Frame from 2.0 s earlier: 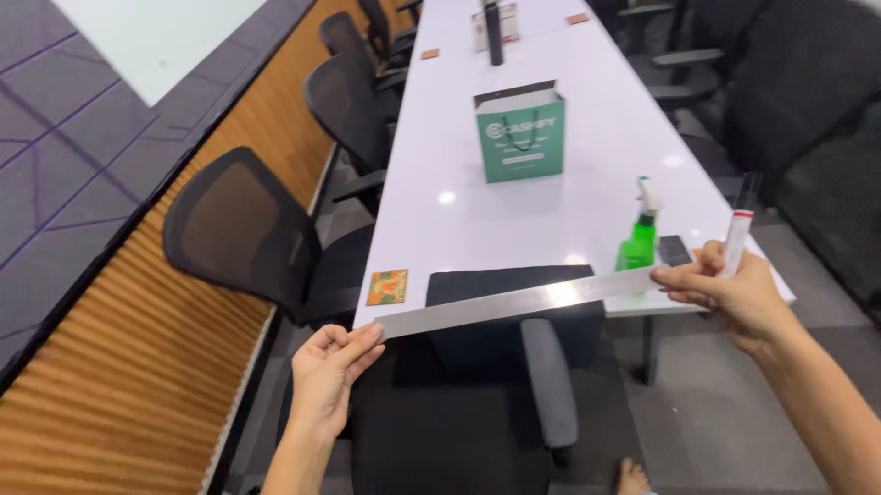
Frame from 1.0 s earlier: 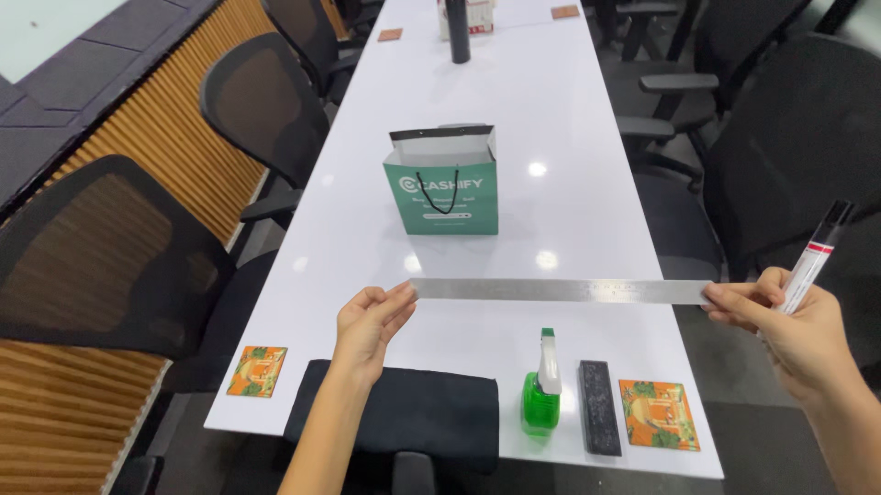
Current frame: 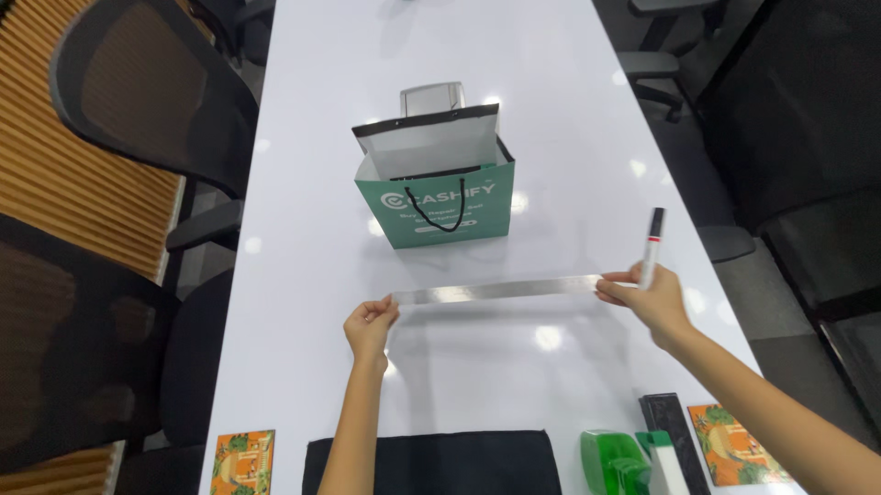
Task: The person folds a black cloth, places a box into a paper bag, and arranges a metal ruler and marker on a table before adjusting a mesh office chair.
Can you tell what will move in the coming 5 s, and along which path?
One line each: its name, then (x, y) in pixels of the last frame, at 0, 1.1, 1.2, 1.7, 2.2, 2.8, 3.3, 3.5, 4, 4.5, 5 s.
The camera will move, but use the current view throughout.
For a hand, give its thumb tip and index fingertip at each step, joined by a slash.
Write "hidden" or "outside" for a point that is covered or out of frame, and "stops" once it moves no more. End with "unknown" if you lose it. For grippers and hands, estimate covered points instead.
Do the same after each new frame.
metal ruler: (497, 290) (458, 251) (457, 250) (456, 247) (455, 252) (437, 241) (437, 232) (454, 224) stops
white marker with black cap: (652, 247) (527, 205) (524, 207) (467, 231) (431, 220) (440, 202) stops
left hand: (394, 306)/(386, 308) (399, 285)/(404, 283) (398, 281)/(404, 279) (391, 264)/(389, 251) (392, 262)/(391, 253) (391, 262)/(388, 251) (394, 262)/(390, 252) (396, 263)/(390, 252) (398, 267)/(387, 256) (405, 288)/(384, 278) (390, 188)/(366, 177)
right hand: (609, 283)/(629, 281) (532, 249)/(548, 245) (532, 250)/(545, 244) (499, 269)/(506, 257) (466, 252)/(466, 236) (493, 256)/(494, 249) (507, 269)/(485, 252) (522, 266)/(509, 245) (623, 302)/(611, 276) (624, 290)/(603, 274) (701, 333)/(699, 297)

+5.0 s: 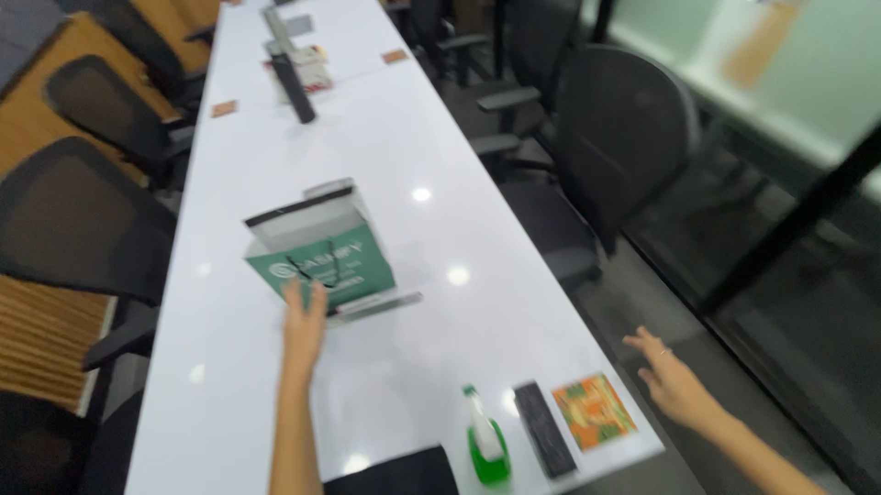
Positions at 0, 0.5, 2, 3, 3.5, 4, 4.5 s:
left hand: (319, 287)/(295, 278) (627, 386)/(633, 326) outside outside outside outside outside
right hand: (640, 373)/(630, 338) outside unknown

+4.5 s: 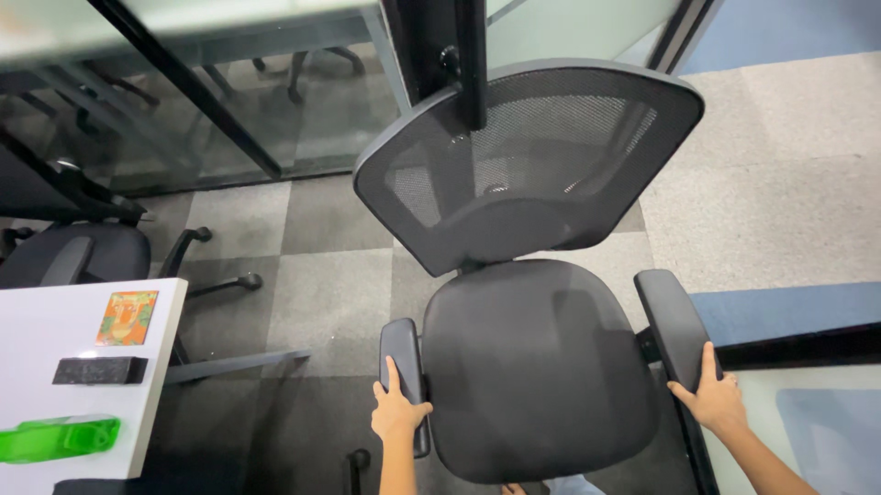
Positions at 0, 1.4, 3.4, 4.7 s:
black mesh office chair: (530, 296) (530, 253) (618, 282) (598, 299)
black-framed frosted glass door: (537, 33) (543, 5) outside outside
left hand: (428, 412)/(384, 357) (486, 8)/outside outside (465, 16)/(414, 3)
right hand: (663, 380)/(712, 332) (491, 118)/(512, 63) (675, 129)/(737, 99) (716, 213)/(789, 179)

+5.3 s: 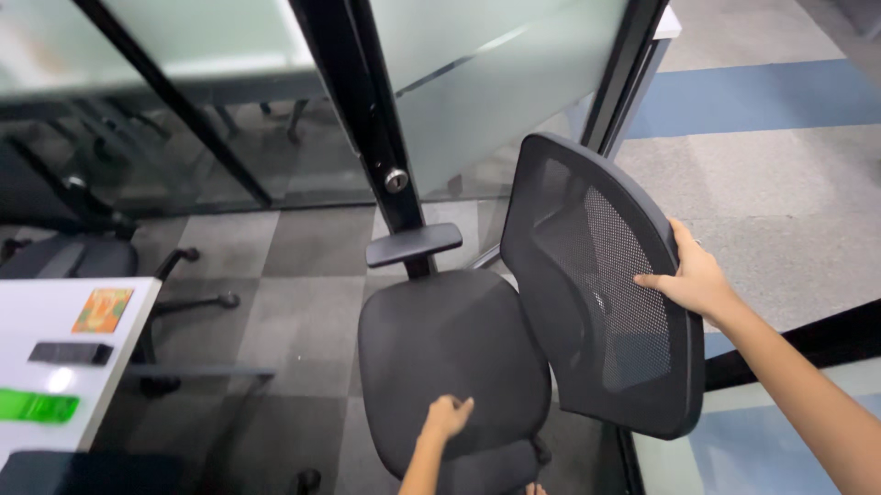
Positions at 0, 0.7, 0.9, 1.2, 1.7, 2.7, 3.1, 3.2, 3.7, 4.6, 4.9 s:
black mesh office chair: (516, 337) (508, 370) (505, 376) (502, 386) (506, 412) (487, 464) (496, 465) (498, 459) (496, 470) outside (477, 487)
black-framed frosted glass door: (475, 89) (475, 89) (475, 89) (475, 89) (475, 89) (475, 89) (601, 137) (607, 136) (622, 150) (671, 233) (671, 233)
left hand: (472, 395)/(459, 400) (443, 456)/(432, 458) (430, 462)/(420, 462) (422, 476)/(416, 472) outside (661, 430)/(584, 345) (658, 429)/(597, 350) (653, 430)/(596, 351) (639, 475)/(597, 393) outside/(591, 458) outside/(567, 476)
right hand: (640, 280)/(664, 223) (671, 339)/(683, 280) (666, 356)/(683, 293) (654, 370)/(680, 307) (644, 424)/(687, 356) (557, 189)/(530, 160) (543, 165)/(532, 139) (540, 161)/(537, 139) (574, 172)/(574, 157) (591, 381)/(600, 315) (575, 372)/(585, 314)

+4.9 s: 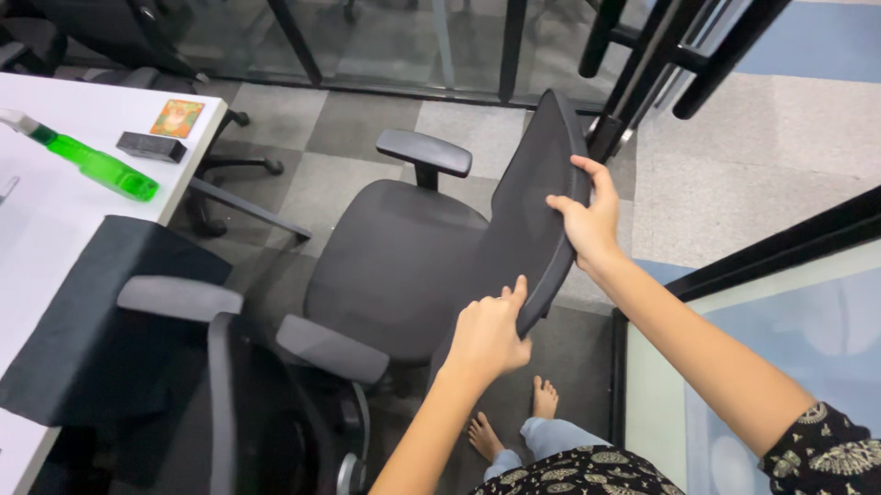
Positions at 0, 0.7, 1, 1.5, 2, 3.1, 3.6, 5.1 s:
black mesh office chair: (447, 272) (431, 245) (447, 243) (445, 232) (426, 215) (403, 52) outside outside
left hand: (518, 342)/(519, 278) (509, 236)/(502, 222) (385, 302)/(370, 301) (395, 330)/(336, 327) (388, 311)/(326, 308) (370, 166)/(325, 161) (387, 103)/(343, 104) (393, 25)/(362, 40)
right hand: (548, 203)/(569, 158) (526, 211)/(575, 177) (539, 202)/(579, 153) (547, 174)/(585, 125) (542, 142)/(566, 99) outside outside outside

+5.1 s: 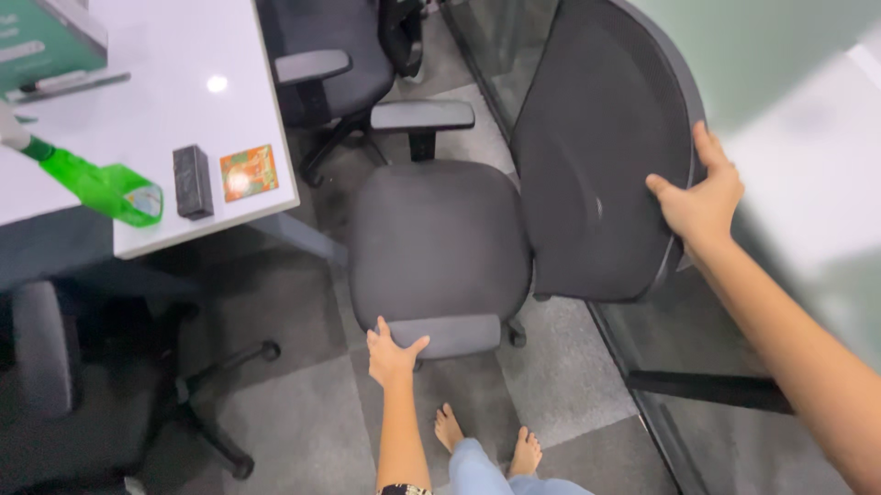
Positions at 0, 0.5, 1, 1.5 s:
black mesh office chair: (507, 234) (486, 202) (461, 171) (464, 177)
left hand: (429, 340)/(377, 317) (430, 317)/(376, 301) (417, 296)/(364, 288) (411, 297)/(360, 286)
right hand: (651, 180)/(701, 123) (622, 116)/(657, 57) (578, 72)/(601, 10) (581, 80)/(608, 18)

